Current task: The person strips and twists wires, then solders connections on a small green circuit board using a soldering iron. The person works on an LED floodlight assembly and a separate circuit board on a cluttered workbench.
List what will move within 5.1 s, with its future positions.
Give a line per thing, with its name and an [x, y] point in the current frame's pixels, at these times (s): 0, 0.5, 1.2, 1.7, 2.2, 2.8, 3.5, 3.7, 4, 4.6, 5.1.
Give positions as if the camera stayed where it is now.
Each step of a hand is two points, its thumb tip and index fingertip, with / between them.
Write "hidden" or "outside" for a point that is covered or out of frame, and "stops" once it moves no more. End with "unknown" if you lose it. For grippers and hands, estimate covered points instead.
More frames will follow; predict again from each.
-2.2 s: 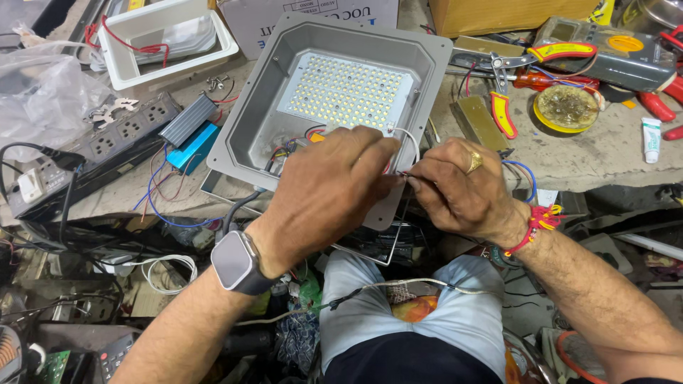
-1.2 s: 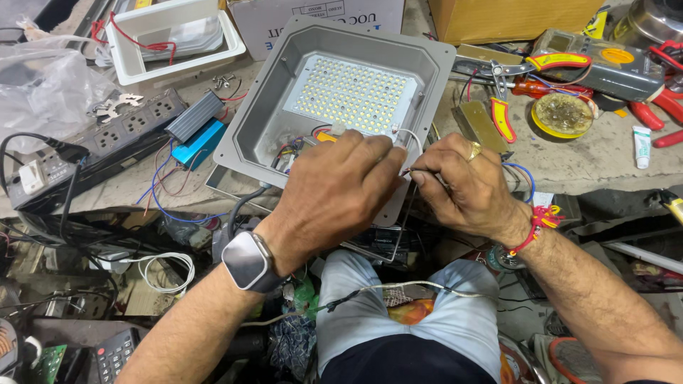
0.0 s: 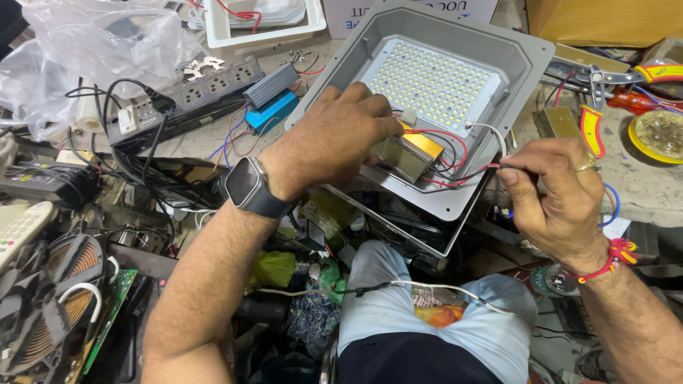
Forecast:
olive metal LED driver with red and black wires: [400, 157] [403, 143] [396, 177] [401, 168] stops
taped white test cable with black leads: [397, 283] [397, 283] [397, 283] [429, 291] [418, 324] [396, 348] [381, 357] [386, 356] [374, 345] [366, 314] [375, 302]
left hand: [365, 161]/[398, 130] [387, 139]/[380, 119] [328, 174]/[334, 184] [423, 301]/[419, 280] [378, 338]/[373, 336] [273, 308]/[263, 299] [229, 282]/[222, 284] [262, 289]/[260, 287] [327, 295]/[335, 282] [330, 295]/[326, 282] [345, 239]/[344, 229]
right hand: [504, 170]/[514, 161] [501, 166]/[518, 153] [494, 208]/[522, 185] [471, 317]/[458, 326] [475, 313]/[462, 310] [413, 293]/[403, 317] [401, 300]/[388, 313] [395, 297]/[386, 315] [381, 294]/[371, 315] [404, 314]/[399, 300] [420, 268]/[429, 259]

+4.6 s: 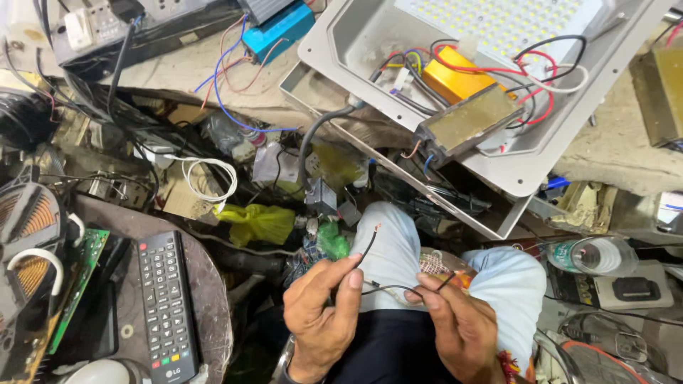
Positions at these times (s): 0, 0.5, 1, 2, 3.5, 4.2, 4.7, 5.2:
taped white test cable with black leads: [393, 287] [416, 284] [410, 285] [410, 291] [424, 299] [421, 306] [413, 304] [406, 293]
left hand: [360, 267]/[358, 252] [393, 204]/[391, 190] [399, 207]/[398, 192] [403, 208]/[403, 192] [409, 209]/[409, 191] [409, 211]/[409, 195] [406, 210]/[407, 193] [407, 205]/[408, 189]
right hand: [435, 290]/[431, 273] [481, 249]/[493, 239] [472, 246]/[482, 235] [463, 249]/[469, 242] [454, 253]/[461, 247] [450, 253]/[458, 246] [452, 253]/[457, 247] [464, 250]/[470, 244]

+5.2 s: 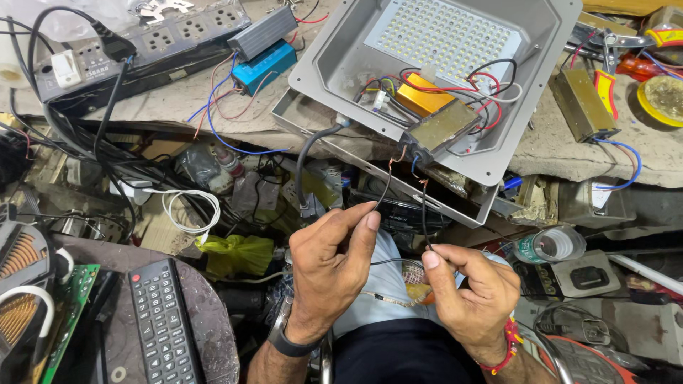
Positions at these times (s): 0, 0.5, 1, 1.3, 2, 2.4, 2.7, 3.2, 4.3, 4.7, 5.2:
taped white test cable with black leads: [386, 299] [384, 299] [384, 300] [386, 300] [382, 301] [384, 300] [399, 301] [392, 310] [379, 269] [397, 273] [396, 278]
left hand: [376, 217]/[374, 202] [377, 218]/[376, 204] [380, 220]/[378, 205] [379, 221]/[377, 206] [368, 209]/[367, 198] [373, 219]/[372, 204] [384, 247]/[387, 231] [521, 309]/[514, 283] [130, 276]/[121, 281] [77, 321]/[63, 329] [167, 257]/[162, 261]
right hand: [431, 253]/[436, 246] [426, 250]/[429, 245] [421, 250]/[426, 241] [422, 250]/[427, 240] [422, 250]/[427, 243] [422, 249]/[426, 241] [460, 274]/[465, 267] [578, 338]/[571, 339] [519, 294]/[528, 294] [504, 299]/[511, 295] [506, 278]/[517, 274]

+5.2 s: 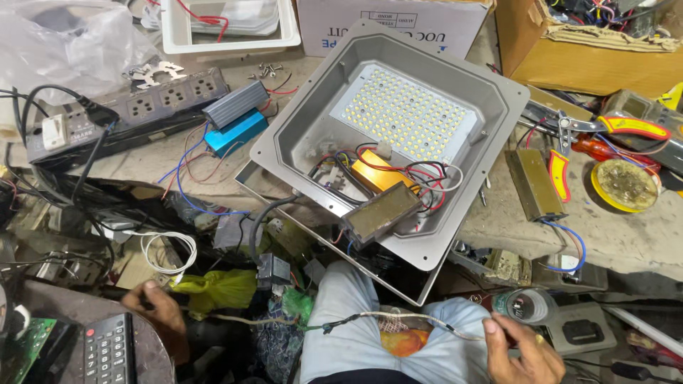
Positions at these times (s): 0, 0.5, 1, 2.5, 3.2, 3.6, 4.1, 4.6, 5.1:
taped white test cable with black leads: [379, 314] [423, 368] stops
left hand: [153, 285]/[149, 289] [282, 319]/[278, 332] [418, 275]/[402, 260] [477, 172]/[459, 168] [460, 174]/[438, 172] [494, 202]/[471, 203] [487, 211]/[466, 200] [483, 205]/[460, 200] [446, 198]/[433, 194]
right hand: [490, 319]/[500, 315] [467, 199]/[470, 177] [542, 152]/[539, 148] [507, 193]/[514, 186] [508, 195]/[503, 186] [518, 197]/[514, 187] [508, 197]/[502, 189] [509, 197]/[503, 189] [509, 215]/[506, 206]

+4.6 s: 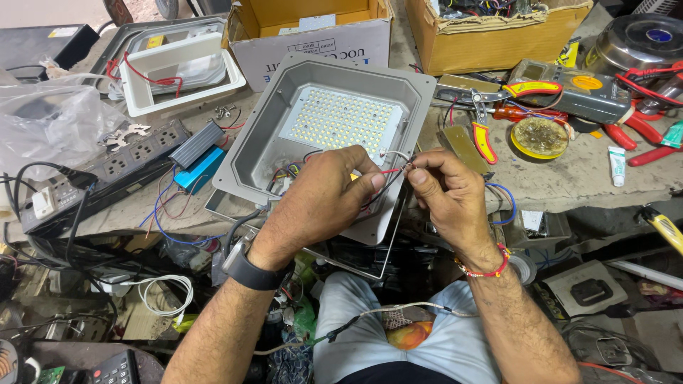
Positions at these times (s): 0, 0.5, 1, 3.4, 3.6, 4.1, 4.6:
brown cardboard box of electronic parts: [494, 29] [494, 29] [494, 29] [486, 4] outside [493, 3] [483, 7]
left hand: [382, 177]/[371, 181] [352, 178]/[349, 180] [197, 116]/[193, 122] [291, 53]/[284, 28] [406, 58]/[422, 21] [447, 118]/[444, 83] [429, 119]/[449, 73]
right hand: [412, 173]/[410, 169] [416, 186]/[414, 180] [425, 174]/[424, 169] [499, 68]/[500, 62] [508, 76]/[496, 54] [510, 94]/[497, 76] [508, 70]/[496, 52]

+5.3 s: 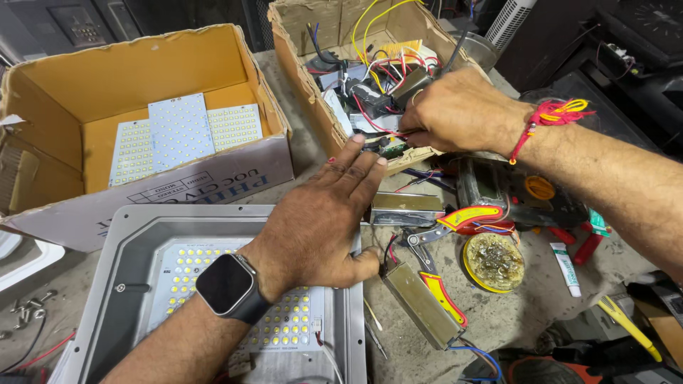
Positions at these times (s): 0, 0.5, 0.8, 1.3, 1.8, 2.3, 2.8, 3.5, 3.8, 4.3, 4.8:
green circuit board with capacitors and white cable: [393, 150] [383, 152] [394, 138] [464, 57] outside outside outside outside outside outside outside
brown cardboard box of electronic parts: [379, 91] [374, 87] [369, 94] [374, 112] [409, 145] stops
left hand: [370, 254]/[372, 161] [370, 257]/[372, 163] [365, 258]/[369, 162] [365, 256]/[360, 163] [549, 289]/[353, 67] outside outside outside outside outside outside
right hand: [413, 141]/[410, 130] [411, 141]/[378, 140] [406, 140]/[390, 118] outside unknown

